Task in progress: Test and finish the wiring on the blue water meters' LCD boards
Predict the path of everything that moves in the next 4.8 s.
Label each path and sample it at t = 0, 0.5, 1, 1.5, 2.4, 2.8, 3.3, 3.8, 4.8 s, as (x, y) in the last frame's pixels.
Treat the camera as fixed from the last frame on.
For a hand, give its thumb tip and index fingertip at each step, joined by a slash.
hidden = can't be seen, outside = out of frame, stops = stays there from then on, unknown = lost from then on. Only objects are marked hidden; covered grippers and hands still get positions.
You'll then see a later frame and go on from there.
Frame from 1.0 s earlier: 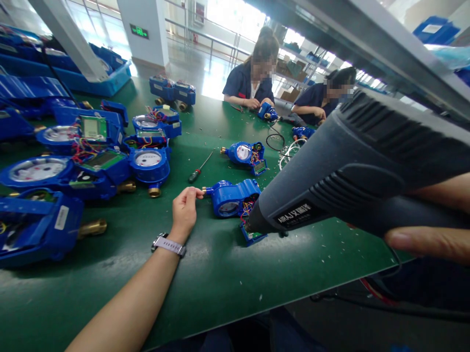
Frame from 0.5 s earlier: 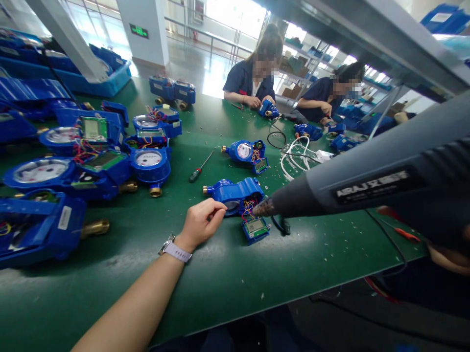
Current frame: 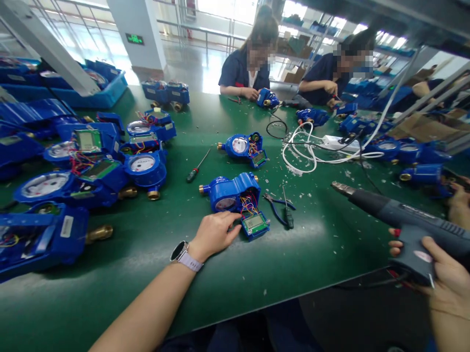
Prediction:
left hand: (238, 225)/(241, 218) (241, 224)/(241, 220) (240, 225)/(240, 222) (242, 223)/(243, 222) (246, 223)/(241, 225) (245, 224)/(241, 224) (237, 219)/(237, 219) (241, 221)/(240, 221) (252, 225)/(245, 229)

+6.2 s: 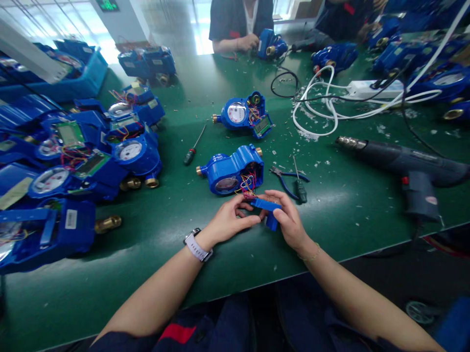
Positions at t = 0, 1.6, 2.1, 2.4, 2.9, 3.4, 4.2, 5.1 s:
blue water meter body: (234, 171) (240, 182) stops
LCD board in blue holder: (266, 207) (261, 229) (261, 229) (261, 230) (262, 231) (267, 232) (269, 230) (272, 226)
blue-handled cutting pliers: (285, 177) (294, 177) (309, 174) (312, 160) (336, 185) (339, 316) (307, 243) (285, 223)
left hand: (262, 219)/(256, 198) (274, 244)/(265, 211) (278, 241)/(260, 213) (276, 239)/(260, 214) (257, 216)/(267, 208) (256, 216)/(267, 211) (260, 221)/(264, 215) (264, 215)/(269, 213)
right hand: (273, 207)/(266, 194) (297, 186)/(298, 179) (314, 170)/(308, 176) (305, 157)/(304, 163) (326, 169)/(322, 181) (339, 315)/(307, 321) (310, 249)/(291, 235) (283, 225)/(289, 214)

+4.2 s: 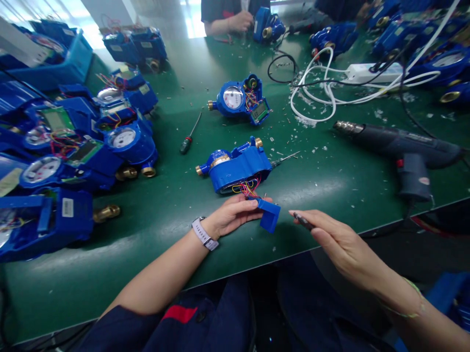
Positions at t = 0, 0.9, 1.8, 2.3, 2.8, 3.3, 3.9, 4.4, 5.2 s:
blue-handled cutting pliers: (305, 221) (284, 204) (287, 205) (286, 205) (287, 204) (282, 203) (290, 202) stops
right hand: (308, 227)/(289, 216) (282, 207)/(287, 195) (285, 207)/(289, 193) (282, 207)/(284, 196) (285, 206)/(287, 194) (281, 203)/(283, 194) (285, 203)/(286, 193) stops

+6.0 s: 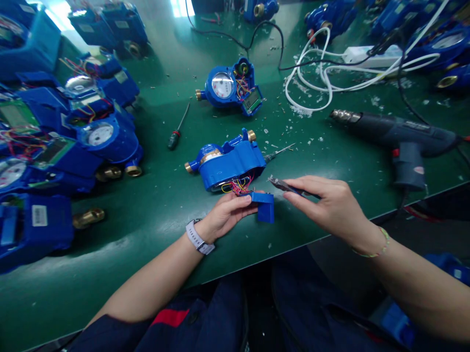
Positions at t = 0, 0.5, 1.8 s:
LCD board in blue holder: (264, 204) (255, 212) (254, 209)
blue-handled cutting pliers: (286, 187) (277, 207) (304, 179)
green-handled screwdriver: (275, 154) (275, 154) (278, 196)
left hand: (254, 197)/(260, 193) (260, 210)/(254, 185) (255, 218)/(255, 188)
right hand: (285, 193)/(279, 185) (274, 211)/(262, 208) (272, 205)/(269, 201)

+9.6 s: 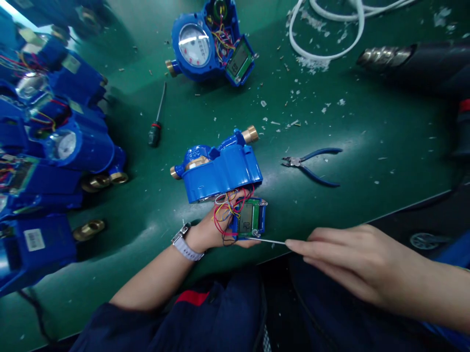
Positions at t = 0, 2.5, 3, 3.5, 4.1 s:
right hand: (318, 249)/(288, 248) (311, 242)/(287, 250) (336, 265)/(291, 254) (302, 252)/(282, 249) (305, 241)/(281, 242)

